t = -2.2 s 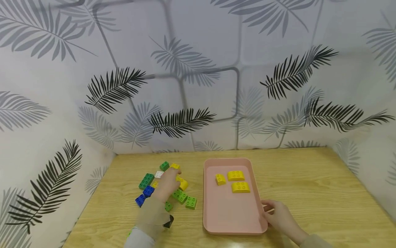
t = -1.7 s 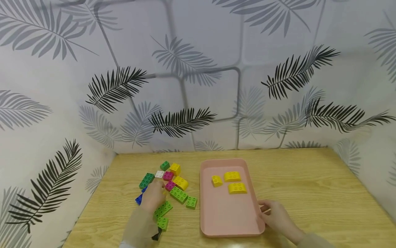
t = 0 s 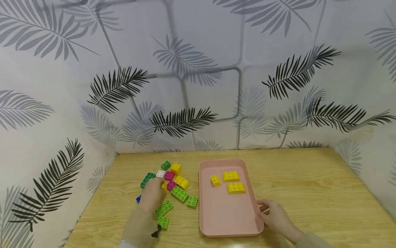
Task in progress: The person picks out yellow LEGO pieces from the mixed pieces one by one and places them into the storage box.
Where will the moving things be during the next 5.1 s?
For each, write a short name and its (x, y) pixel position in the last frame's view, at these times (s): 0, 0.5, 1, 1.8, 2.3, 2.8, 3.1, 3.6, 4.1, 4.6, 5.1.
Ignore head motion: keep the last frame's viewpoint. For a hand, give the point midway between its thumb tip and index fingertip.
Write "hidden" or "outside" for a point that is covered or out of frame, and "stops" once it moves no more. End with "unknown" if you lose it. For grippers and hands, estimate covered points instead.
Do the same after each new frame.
small yellow LEGO brick: (165, 186) (184, 177) (210, 180) (224, 193) (224, 196) (222, 196) stops
left hand: (169, 181) (188, 174) (210, 177) (223, 188) (223, 187) (224, 187) (224, 186) (221, 176) (202, 161) (179, 163) (170, 173)

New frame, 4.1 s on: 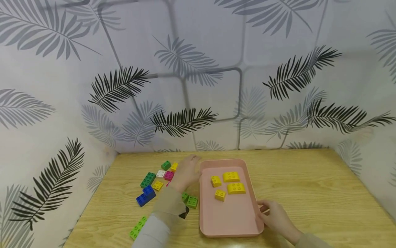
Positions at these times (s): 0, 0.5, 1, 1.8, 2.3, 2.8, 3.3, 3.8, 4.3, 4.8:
flat square yellow LEGO piece: (158, 185) hidden hidden (162, 184) (162, 183) (171, 171) (192, 164) (218, 168) (233, 185) (248, 203)
left hand: (202, 161) (179, 163) (170, 173) (165, 180) (166, 177) (175, 168) (195, 161) (219, 166) (236, 183) (247, 197)

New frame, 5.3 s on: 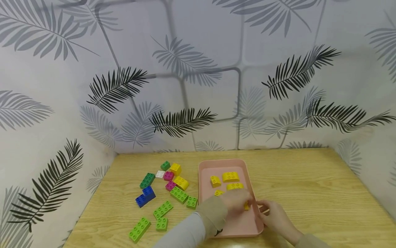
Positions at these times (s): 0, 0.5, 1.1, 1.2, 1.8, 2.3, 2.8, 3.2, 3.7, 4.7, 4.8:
tall square yellow LEGO brick: (175, 169) (175, 169) (175, 169) (175, 169) (175, 169) (177, 169) (179, 169) (180, 169) (180, 169) (198, 161) (202, 163)
left hand: (244, 200) (243, 201) (247, 194) (248, 188) (218, 157) (191, 157) (185, 162) (183, 163) (183, 163) (201, 157) (205, 159)

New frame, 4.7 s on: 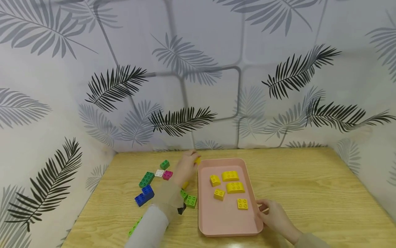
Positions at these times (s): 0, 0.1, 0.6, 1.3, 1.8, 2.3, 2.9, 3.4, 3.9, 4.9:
tall square yellow LEGO brick: (197, 161) (202, 163) (218, 177) (232, 205) (233, 213) (234, 214) (232, 211) stops
left hand: (200, 156) (204, 159) (220, 173) (233, 199) (234, 208) (234, 209) (237, 204) (223, 169) (202, 161) (188, 178)

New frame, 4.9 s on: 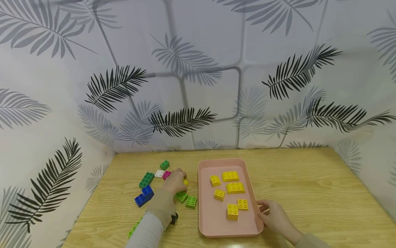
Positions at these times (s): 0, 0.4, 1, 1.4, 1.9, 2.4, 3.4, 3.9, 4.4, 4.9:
oblong rounded yellow LEGO brick: (185, 183) (184, 182) (186, 178) (192, 171) (206, 179) (213, 190) (217, 210) (218, 215) (219, 218) hidden
left hand: (188, 178) (187, 179) (189, 175) (196, 168) (210, 176) (216, 187) (218, 206) (218, 210) (218, 213) unknown

